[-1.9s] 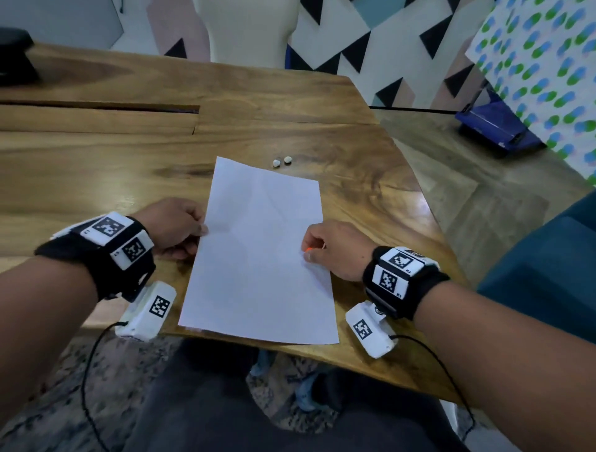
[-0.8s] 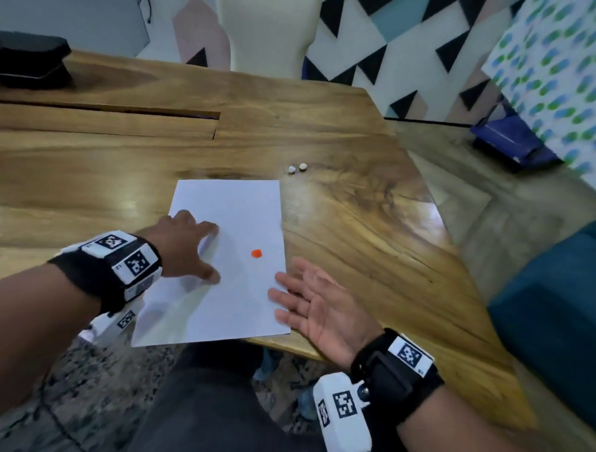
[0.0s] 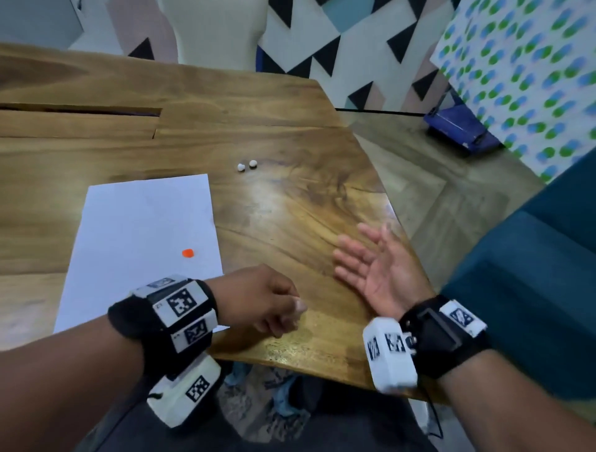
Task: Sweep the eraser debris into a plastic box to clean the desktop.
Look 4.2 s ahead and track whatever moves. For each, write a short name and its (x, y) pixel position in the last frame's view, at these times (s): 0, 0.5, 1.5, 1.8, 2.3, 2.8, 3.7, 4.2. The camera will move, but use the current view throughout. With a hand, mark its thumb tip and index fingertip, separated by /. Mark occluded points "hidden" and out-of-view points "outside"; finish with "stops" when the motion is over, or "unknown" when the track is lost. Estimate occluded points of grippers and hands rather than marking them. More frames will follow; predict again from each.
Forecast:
left hand: (301, 305)/(294, 318) (323, 248)/(322, 255) (281, 273)/(274, 289) (252, 251)/(248, 266) (268, 212)/(265, 194) (279, 228)/(288, 219) (310, 230)/(308, 223) (277, 208)/(290, 204)
right hand: (381, 226)/(356, 233) (407, 212)/(377, 221) (380, 211)/(349, 219) (302, 207)/(268, 223) (343, 203)/(305, 210) (360, 180)/(324, 184) (383, 216)/(352, 215) (311, 243)/(272, 258)

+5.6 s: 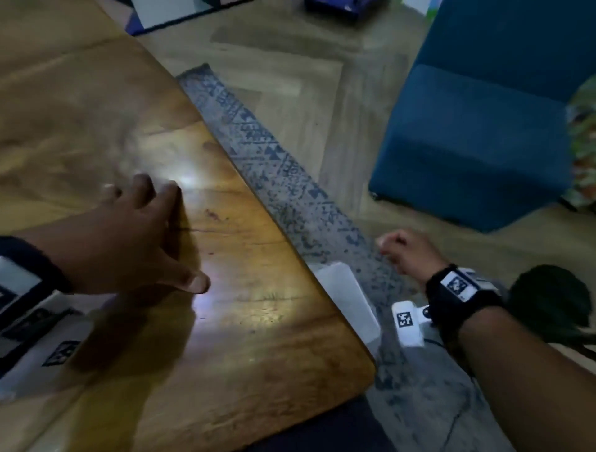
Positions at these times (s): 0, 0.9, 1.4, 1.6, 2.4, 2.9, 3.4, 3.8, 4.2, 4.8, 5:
translucent plastic box: (346, 303) (348, 266) (349, 246) (340, 231) (326, 226) (321, 226) (342, 240) (323, 229) (322, 223) (322, 217) (341, 224)

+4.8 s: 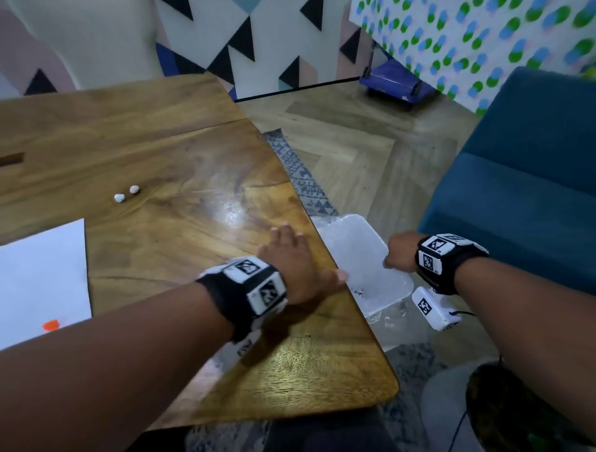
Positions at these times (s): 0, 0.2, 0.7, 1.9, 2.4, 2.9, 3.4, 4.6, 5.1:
translucent plastic box: (367, 267) (381, 275) (372, 271) (370, 276) (360, 254) (375, 282) (382, 296) (389, 305) (386, 298)
left hand: (342, 274)/(299, 231) (399, 290)/(370, 247) (371, 284)/(342, 246) (359, 277)/(316, 226) (432, 331)/(376, 268) (385, 332)/(330, 267) (346, 347)/(301, 276) (333, 333)/(289, 269) (386, 345)/(342, 269)
right hand: (387, 262)/(397, 263) (387, 265)/(398, 264) (385, 266)/(397, 266) (383, 270)/(395, 267) (383, 270)/(394, 268) (390, 278)/(407, 276) (400, 287)/(416, 285) (407, 299)/(424, 296) (402, 295)/(421, 292)

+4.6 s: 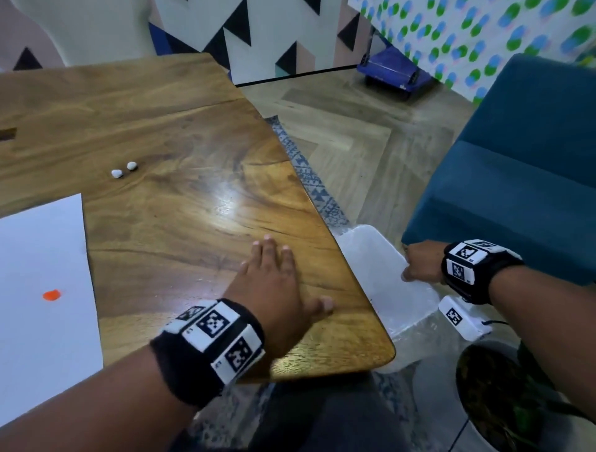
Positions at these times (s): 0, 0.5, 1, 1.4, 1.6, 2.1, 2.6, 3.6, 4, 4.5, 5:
translucent plastic box: (386, 281) (383, 275) (384, 260) (380, 269) (387, 264) (380, 264) (381, 266) (378, 269) (376, 271) (380, 276) (383, 270)
left hand: (332, 301)/(289, 242) (383, 311)/(341, 242) (417, 330)/(377, 258) (346, 266)/(301, 215) (401, 294)/(365, 236) (366, 266)/(342, 219) (359, 249)/(334, 209) (354, 289)/(336, 229) (355, 290)/(312, 231) (336, 299)/(298, 237) (454, 407)/(432, 308)
right hand: (403, 275)/(419, 273) (398, 271)/(417, 269) (396, 269)/(413, 266) (396, 265)/(413, 263) (393, 259)/(411, 259) (393, 259)/(410, 258) (394, 261)/(412, 259) (396, 264)/(413, 264) (394, 265)/(411, 265) (402, 270)/(421, 270) (412, 280)/(427, 281)

